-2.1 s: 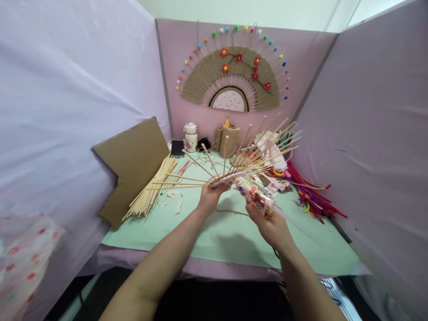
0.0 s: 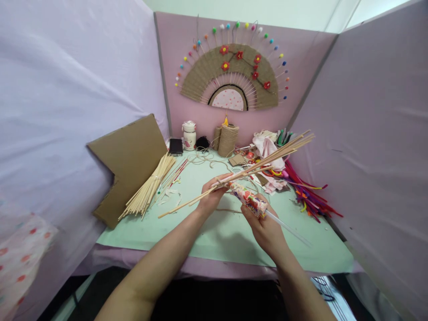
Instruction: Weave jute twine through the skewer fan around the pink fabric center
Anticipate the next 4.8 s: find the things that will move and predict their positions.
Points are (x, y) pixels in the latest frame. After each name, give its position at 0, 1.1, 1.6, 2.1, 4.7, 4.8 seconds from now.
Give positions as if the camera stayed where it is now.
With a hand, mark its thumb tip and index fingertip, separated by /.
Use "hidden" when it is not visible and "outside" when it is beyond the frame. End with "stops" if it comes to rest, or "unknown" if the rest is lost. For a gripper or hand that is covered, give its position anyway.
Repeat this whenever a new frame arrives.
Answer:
colorful patterned hot glue gun: (251, 201) (258, 196) (261, 193) (264, 194) hidden (283, 196)
right hand: (243, 205)/(246, 208) (250, 202)/(252, 204) (253, 200)/(251, 198) (255, 200)/(251, 197) unknown

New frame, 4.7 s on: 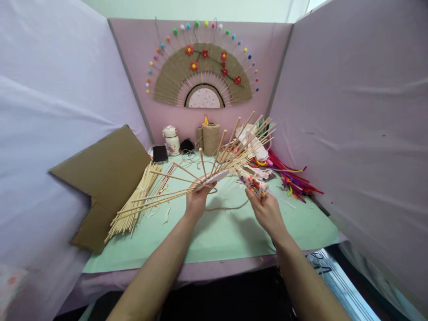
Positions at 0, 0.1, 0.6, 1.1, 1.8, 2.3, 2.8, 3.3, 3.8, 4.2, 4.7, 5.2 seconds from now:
skewer fan with pink fabric center: (211, 175) (209, 174) (207, 171) (203, 170) (203, 169) (203, 167) (198, 169) (199, 168) (200, 169) (202, 168) (205, 169) (206, 170)
colorful patterned hot glue gun: hidden (264, 187) (287, 201) (295, 213) stops
length of jute twine: (231, 208) (231, 208) (231, 208) (203, 202) (210, 196) (222, 198) (223, 195) (225, 195) (224, 197) (235, 193) (239, 193) (244, 191)
left hand: (212, 184)/(210, 176) (210, 182)/(207, 175) (207, 180)/(204, 174) (205, 179)/(204, 170) (203, 179)/(202, 172) (199, 176)/(197, 173) (198, 176)/(199, 170) (201, 177)/(202, 171) (199, 177)/(200, 172) (192, 174)/(195, 173) (195, 175)/(200, 172) (194, 176)/(201, 172)

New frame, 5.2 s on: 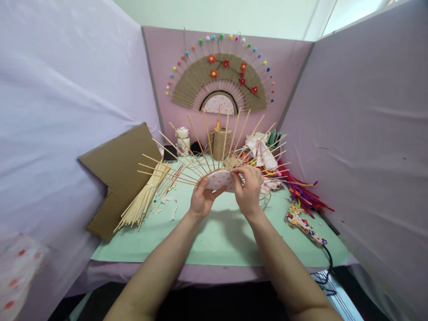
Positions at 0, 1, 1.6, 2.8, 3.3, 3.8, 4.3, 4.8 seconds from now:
skewer fan with pink fabric center: (219, 173) (218, 174) (219, 178) (222, 182) (222, 180) (221, 180) (222, 178) (220, 174)
length of jute twine: (264, 197) (259, 214) (259, 214) (259, 214) (260, 215) (260, 214) (263, 213) (263, 213)
left hand: (207, 177)/(213, 174) (209, 178)/(211, 176) (211, 180)/(214, 179) (220, 189)/(221, 178) (221, 189)/(221, 178) (220, 189)/(220, 178) (216, 187)/(217, 178) (211, 183)/(214, 177)
right hand: (236, 172)/(234, 173) (226, 188)/(227, 173) (224, 193)/(226, 180) (223, 194)/(222, 185) (228, 194)/(227, 184) (230, 192)/(232, 182) (234, 186)/(235, 175) (237, 183)/(241, 173)

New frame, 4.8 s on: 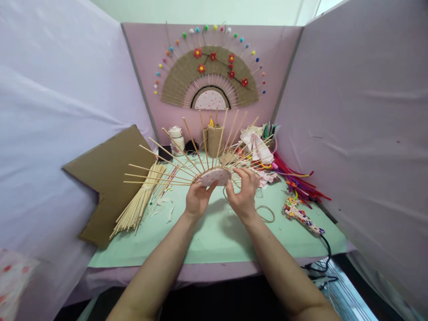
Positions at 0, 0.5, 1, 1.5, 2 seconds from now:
skewer fan with pink fabric center: (212, 172) (209, 172) (202, 167) (210, 165) (208, 169)
colorful patterned hot glue gun: (302, 218) (302, 218) (302, 218) (297, 209) (288, 212)
left hand: (203, 181)/(206, 176) (207, 180)/(202, 176) (198, 171)/(196, 169) (200, 171)/(201, 170) (201, 174)/(200, 174)
right hand: (229, 180)/(232, 170) (226, 182)/(225, 180) (282, 202)/(288, 218) (291, 217)/(299, 208) (283, 221)/(277, 216)

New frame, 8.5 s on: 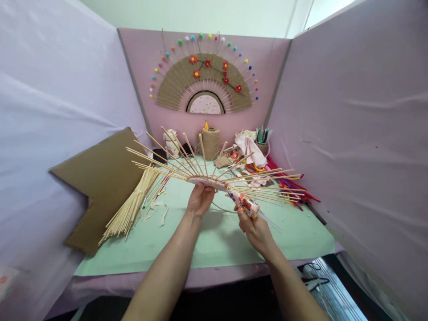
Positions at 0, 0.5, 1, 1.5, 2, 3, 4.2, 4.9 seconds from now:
colorful patterned hot glue gun: (243, 202) (265, 207) (281, 211) (293, 214) (300, 222) stops
length of jute twine: (225, 210) (225, 210) (225, 210) (225, 210) (244, 210) (235, 209) (250, 210) (251, 209)
left hand: (205, 179)/(202, 180) (204, 178)/(201, 179) (199, 176)/(198, 177) (200, 177)/(197, 177) (204, 178)/(207, 176) (203, 177)/(201, 178) (210, 180)/(207, 179) (215, 183)/(214, 179)

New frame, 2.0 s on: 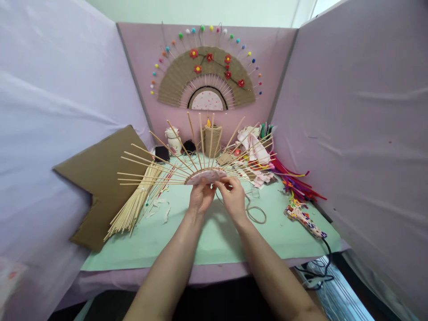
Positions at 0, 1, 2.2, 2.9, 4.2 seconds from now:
skewer fan with pink fabric center: (205, 172) (207, 172) (212, 172) (216, 174) (207, 167)
length of jute twine: (247, 208) (238, 207) (253, 208) (255, 207) (233, 207)
left hand: (206, 175)/(209, 173) (205, 174)/(203, 175) (212, 177)/(209, 176) (217, 180)/(216, 176) (203, 173)/(203, 174)
right hand: (217, 181)/(218, 182) (232, 174)/(233, 177) (228, 183)/(227, 169) (228, 184)/(229, 171) (233, 178)/(239, 178)

